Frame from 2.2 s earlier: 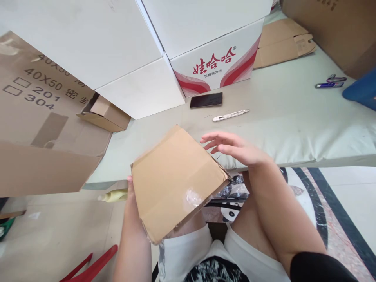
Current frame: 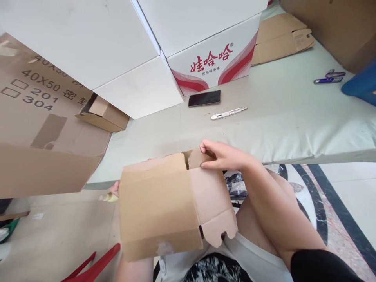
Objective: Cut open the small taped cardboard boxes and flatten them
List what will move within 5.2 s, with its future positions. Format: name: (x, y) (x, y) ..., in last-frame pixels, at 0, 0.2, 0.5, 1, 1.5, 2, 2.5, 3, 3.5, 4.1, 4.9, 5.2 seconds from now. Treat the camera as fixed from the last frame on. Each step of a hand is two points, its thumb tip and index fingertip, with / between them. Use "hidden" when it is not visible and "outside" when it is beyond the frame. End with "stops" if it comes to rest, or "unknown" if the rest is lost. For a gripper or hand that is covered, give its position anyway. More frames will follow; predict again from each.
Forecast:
small brown cardboard box: (173, 204) (172, 205) (172, 200) (183, 178) (185, 178) (184, 168) outside outside (280, 35) stops
small brown cardboard box: (105, 114) (105, 114) (105, 114) (105, 114) (105, 114) (105, 114) (105, 114) (105, 114) (105, 114) (105, 114) (102, 133) (146, 140)
right hand: (204, 165)/(207, 155) (200, 167)/(203, 156) (200, 161)/(201, 149) (202, 139)/(206, 130) (201, 146)/(202, 145) (217, 188)/(208, 178) (329, 191)/(330, 185) (273, 51)/(274, 53) (206, 145)/(202, 137) (190, 150)/(188, 145) stops

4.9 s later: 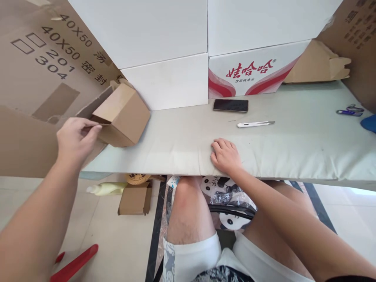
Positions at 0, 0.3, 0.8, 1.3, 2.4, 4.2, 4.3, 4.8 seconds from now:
small brown cardboard box: (119, 116) (169, 133) (221, 135) (220, 139) (230, 145) (213, 137) (214, 138) (221, 143)
left hand: (102, 125)/(98, 130) (136, 159)/(135, 157) (180, 146)/(188, 143) (196, 146)/(190, 116) (219, 163)/(215, 139) (215, 170)/(212, 174) (193, 154)/(194, 160) (221, 106)/(214, 116)
right hand: (214, 152)/(211, 148) (214, 153)/(212, 146) (269, 149)/(262, 135) (278, 170)/(281, 175) (274, 148)/(268, 138) (230, 180)/(216, 172) (230, 181)/(216, 175) (243, 180)/(231, 178)

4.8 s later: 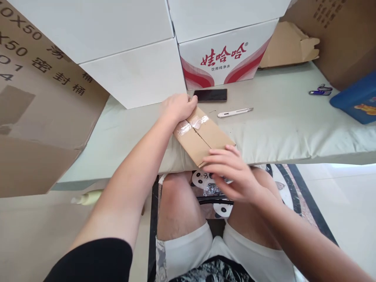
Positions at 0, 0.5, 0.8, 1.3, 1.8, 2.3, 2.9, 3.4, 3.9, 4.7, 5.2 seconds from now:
small brown cardboard box: (203, 136) (205, 137) (206, 137) (200, 138) (198, 138) (198, 137) (199, 137) (206, 137) (195, 141) (201, 142) (205, 161)
white utility knife: (235, 113) (232, 116) (263, 98) (217, 136) (209, 139) (207, 139) (215, 142) (258, 133) stops
left hand: (196, 97)/(192, 109) (194, 100)/(191, 110) (194, 100)/(192, 109) (192, 96)/(189, 102) (192, 96)/(190, 101) (192, 97)/(189, 102) (191, 97)/(189, 102) (191, 97)/(189, 103) (183, 96)/(185, 105) (184, 151)/(174, 137) unknown
right hand: (218, 172)/(205, 171) (238, 119)/(232, 118) (247, 107)/(255, 104) (199, 132)/(195, 127) (194, 134)/(192, 129) (193, 134)/(192, 130) (203, 141)/(198, 139) (258, 140)/(257, 133) (215, 165)/(217, 138) (227, 156)/(223, 146) (228, 172)/(241, 152)

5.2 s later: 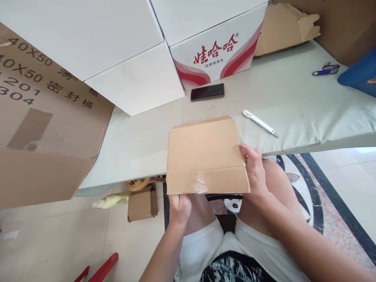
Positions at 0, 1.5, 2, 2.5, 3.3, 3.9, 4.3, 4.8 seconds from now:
small brown cardboard box: (206, 157) (190, 170) (188, 171) (200, 184) (222, 208) (189, 184) (207, 146) (361, 53)
right hand: (229, 166)/(240, 145) (228, 162)/(217, 155) (228, 167)/(217, 154) (243, 169)/(225, 162) (252, 153)/(247, 171) (229, 187)/(225, 189) (244, 166)/(233, 158) (317, 117)/(327, 116)

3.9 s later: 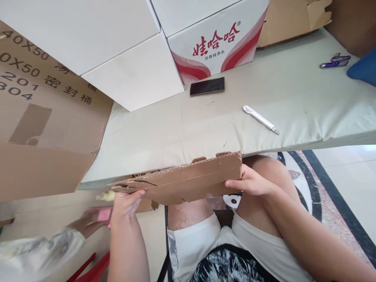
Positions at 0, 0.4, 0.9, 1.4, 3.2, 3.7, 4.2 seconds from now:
small brown cardboard box: (185, 180) (204, 143) (375, 48) (283, 9) stops
small brown cardboard box: hidden hidden hidden (86, 91) (114, 140) (136, 130) (149, 110)
left hand: (146, 187)/(135, 180) (130, 151)/(139, 151) (183, 139)/(181, 132) (182, 140)/(182, 133) (97, 163)/(97, 172) (103, 141)/(103, 135) (126, 128)/(123, 104)
right hand: (224, 184)/(221, 186) (240, 163)/(230, 155) (318, 114)/(330, 113) (233, 78)/(235, 75) (180, 140)/(178, 136) (181, 140)/(180, 135) unknown

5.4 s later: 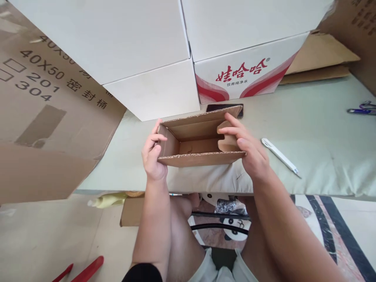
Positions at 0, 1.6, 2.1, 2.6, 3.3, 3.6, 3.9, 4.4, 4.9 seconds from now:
small brown cardboard box: (201, 139) (196, 135) (192, 111) (215, 132) (207, 141) (220, 141) (232, 148) stops
white utility knife: (281, 157) (281, 157) (281, 157) (281, 157) (267, 147) (304, 128) (294, 132) (279, 140) (267, 145)
left hand: (157, 144)/(164, 144) (164, 137)/(165, 136) (168, 131)/(190, 130) unknown
right hand: (238, 137)/(218, 134) (236, 131)/(226, 128) (209, 157)/(203, 131) (200, 179)/(191, 174) (266, 150)/(264, 137) (300, 124)/(311, 130) unknown

